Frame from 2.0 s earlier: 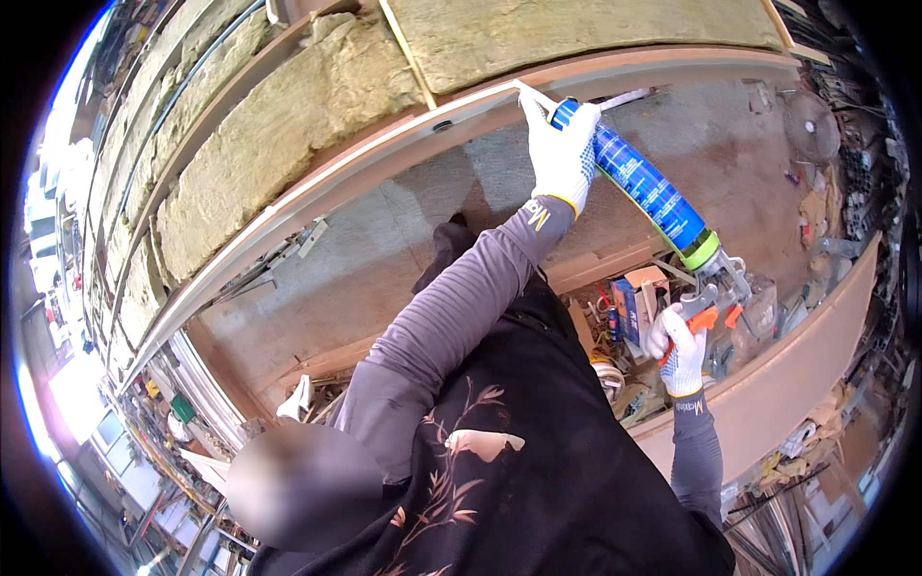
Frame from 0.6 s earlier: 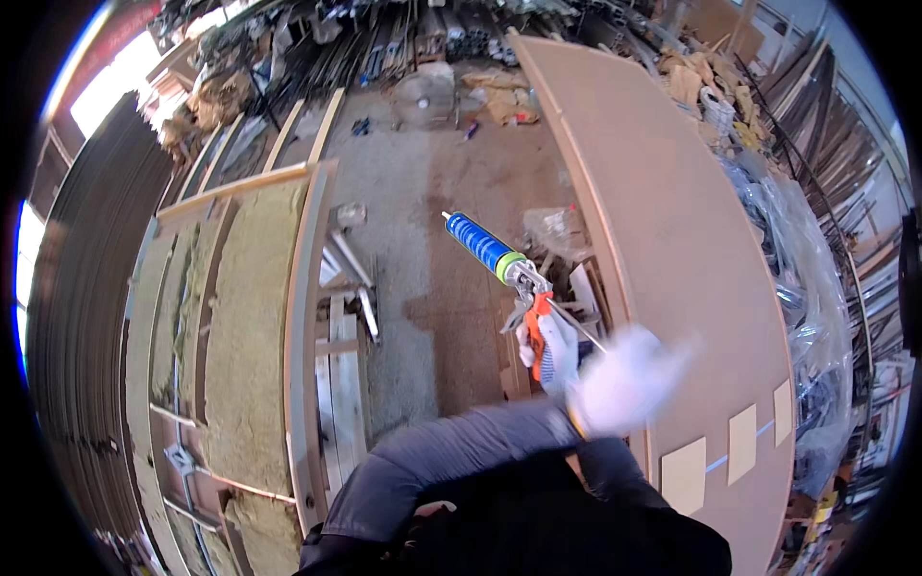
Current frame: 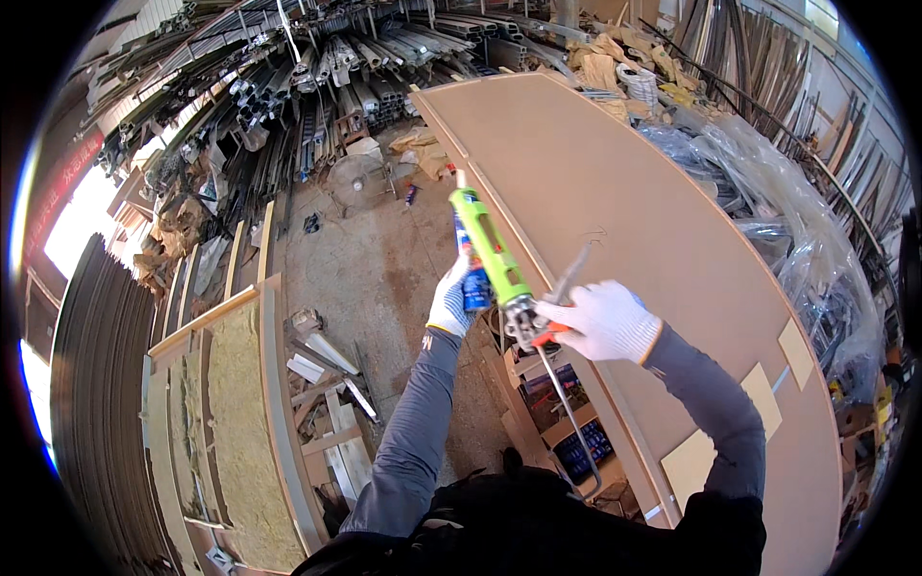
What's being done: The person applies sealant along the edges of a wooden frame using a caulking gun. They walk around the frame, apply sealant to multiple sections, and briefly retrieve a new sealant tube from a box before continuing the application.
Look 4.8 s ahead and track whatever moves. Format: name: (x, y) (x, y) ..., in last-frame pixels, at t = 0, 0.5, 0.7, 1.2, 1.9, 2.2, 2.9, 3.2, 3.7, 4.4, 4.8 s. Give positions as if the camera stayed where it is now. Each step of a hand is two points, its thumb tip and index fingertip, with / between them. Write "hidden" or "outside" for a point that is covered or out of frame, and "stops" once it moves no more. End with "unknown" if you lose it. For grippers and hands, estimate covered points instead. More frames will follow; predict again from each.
green and orange caulking gun: (516, 305) (603, 375) (663, 353) hidden hidden hidden hidden (682, 348) stops
blue sealant tube: (471, 266) (564, 354) (545, 361) (459, 323) hidden hidden hidden hidden hidden hidden hidden
white plastic nozzle: (461, 179) (572, 308) (543, 304) (444, 267) hidden hidden hidden hidden hidden hidden hidden
left hand: (466, 256)/(478, 256) (572, 374)/(563, 373) (558, 379)/(546, 373) (399, 390)/(386, 366) unknown
right hand: (565, 339)/(546, 306) (624, 407)/(626, 379) (666, 384)/(678, 358) (442, 364)/(438, 347) unknown

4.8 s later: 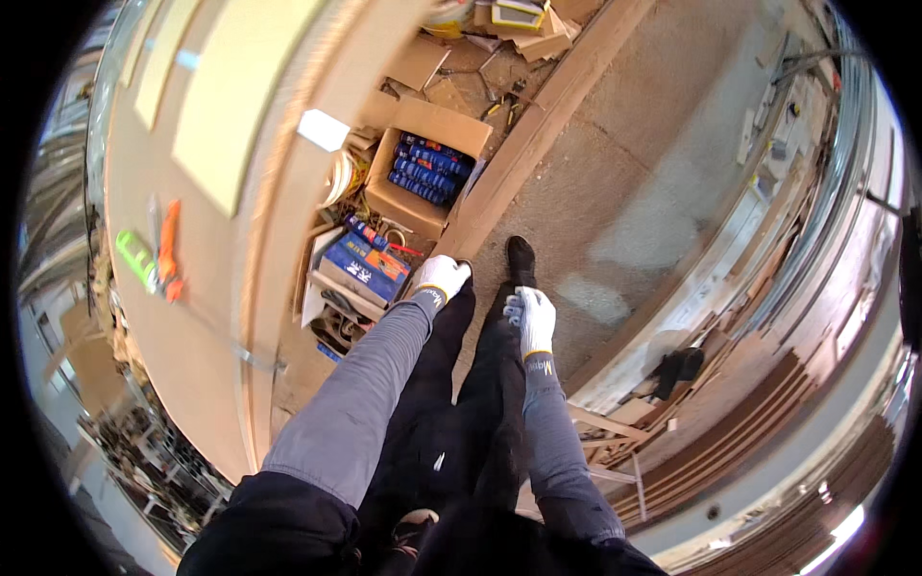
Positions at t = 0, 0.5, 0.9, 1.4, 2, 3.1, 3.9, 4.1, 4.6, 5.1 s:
blue sealant tube: (422, 176) (422, 176) (422, 176) (422, 176) (422, 176) (424, 172) (409, 178) (414, 176) (416, 206) (478, 340)
left hand: (463, 268)/(451, 268) (449, 211)/(445, 206) (448, 214)/(443, 215) (448, 206)/(443, 208) (454, 197)/(463, 200) (437, 199)/(435, 195) (407, 176)/(414, 190) (414, 163)/(414, 182) (418, 203)/(416, 207) (489, 336)/(483, 328)
right hand: (523, 286)/(515, 287) (427, 305)/(421, 309) (417, 290)/(409, 290) (422, 291)/(413, 291) (427, 295)/(419, 295) (436, 298)/(427, 298) (443, 293)/(435, 293) (445, 293)/(437, 294) (464, 285)/(454, 286) (462, 377)/(480, 361)

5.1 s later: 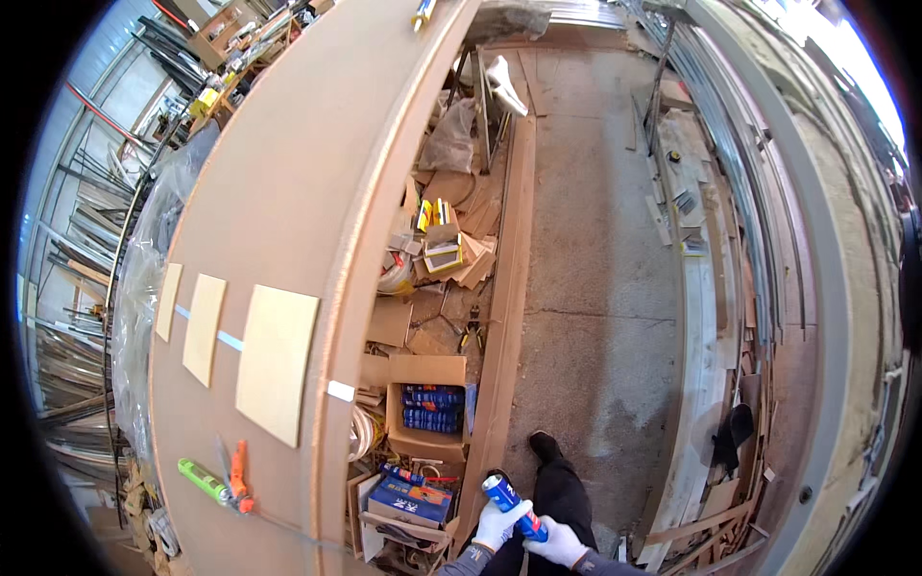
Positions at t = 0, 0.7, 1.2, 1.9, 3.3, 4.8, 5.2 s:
blue sealant tube: (514, 508) outside outside outside hidden hidden hidden
white plastic nozzle: hidden hidden hidden hidden (650, 277) (570, 4) outside
left hand: (525, 504)/(520, 502) outside/(172, 575) outside (290, 560)/(269, 562) (646, 279)/(653, 279) outside/(569, 4) outside
right hand: (519, 544)/(532, 529) (490, 524)/(502, 514) (512, 527)/(522, 516) (495, 527)/(508, 511) (653, 311)/(642, 318) outside outside

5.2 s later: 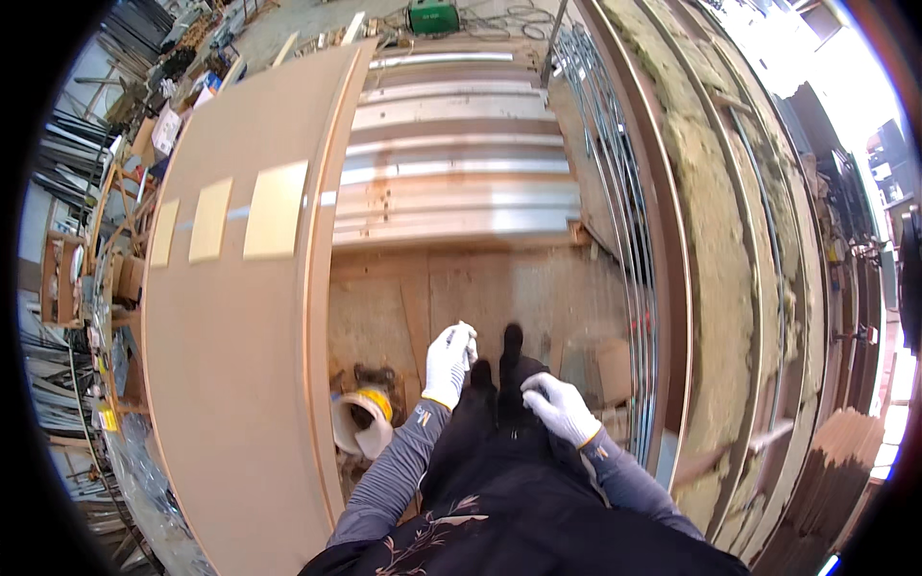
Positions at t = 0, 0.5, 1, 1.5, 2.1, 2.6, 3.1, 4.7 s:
left hand: (462, 327)/(474, 334) (451, 182)/(453, 193) (421, 182)/(407, 186) (383, 43)/(388, 51) (351, 37)/(359, 43) (303, 46)/(311, 51) (274, 57)/(278, 64) (231, 116)/(233, 118)
right hand: (528, 392)/(528, 387) (528, 97)/(529, 100) (516, 24)/(519, 31) (546, 70)/(552, 77) outside (417, 12)/(421, 12) (319, 31)/(320, 30) (137, 224)/(139, 222)

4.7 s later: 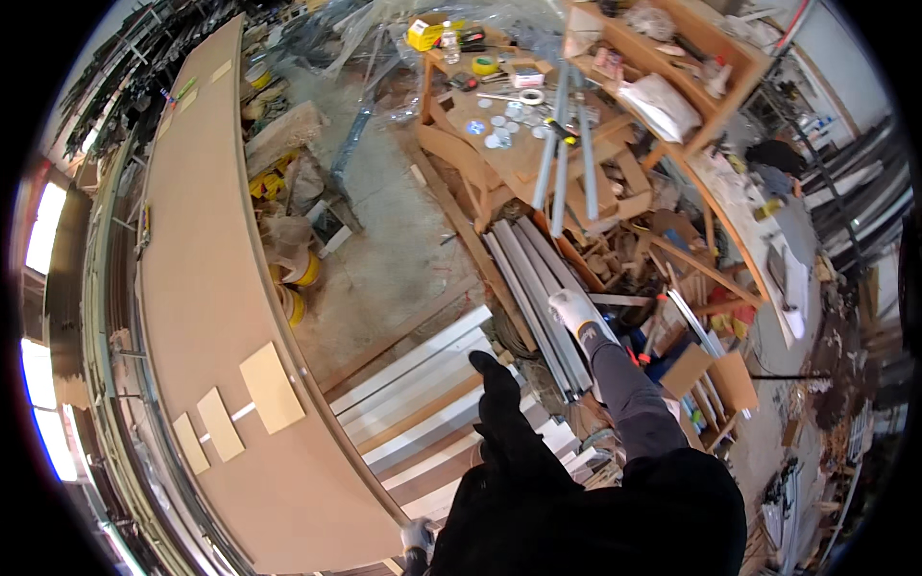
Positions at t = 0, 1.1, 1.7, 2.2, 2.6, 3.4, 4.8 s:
yellow and black utility knife: (560, 131) (571, 127) (438, 423) outside outside outside outside
left hand: (428, 523)/(427, 520) (451, 522)/(452, 518) (463, 484)/(456, 481) outside outside outside outside
right hand: (549, 297)/(549, 303) (565, 140)/(574, 140) (442, 401)/(448, 404) outside/(459, 570) outside outside outside

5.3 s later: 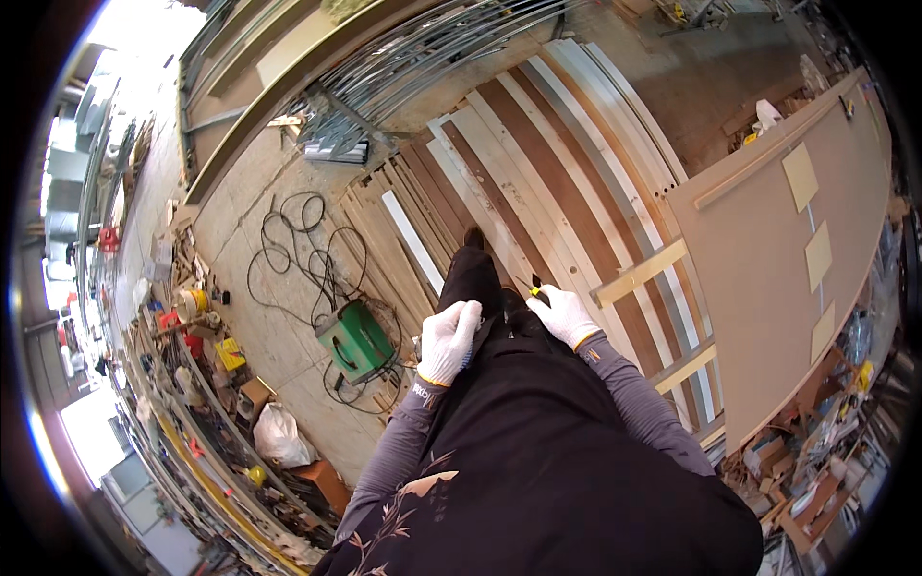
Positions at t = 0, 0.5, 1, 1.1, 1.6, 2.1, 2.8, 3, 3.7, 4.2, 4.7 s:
white plastic nozzle: hidden (492, 156) (532, 88) (553, 75) (671, 25) (714, 4) hidden hidden (789, 19) (808, 43) (817, 42)
yellow and black utility knife: (539, 294) (556, 225) (594, 146) (617, 132) (689, 42) (742, 34) (764, 66) (774, 55) (810, 79) hidden hidden
left hand: (474, 306)/(475, 324) (492, 157)/(496, 152) (529, 75)/(534, 97) (546, 62)/(556, 87) (666, 14)/(664, 27) outside/(716, 12) (743, 8)/(742, 20) (761, 12)/(759, 21) (790, 17)/(788, 22) (808, 42)/(806, 44) (818, 42)/(817, 43)
right hand: (531, 301)/(540, 294) (547, 225)/(558, 227) (586, 140)/(592, 152) (602, 128)/(600, 136) (679, 27)/(672, 31) (738, 25)/(732, 27) (766, 62)/(761, 61) (779, 55)/(771, 50) (812, 81)/(810, 79) (784, 115)/(785, 110) (808, 81)/(805, 85)

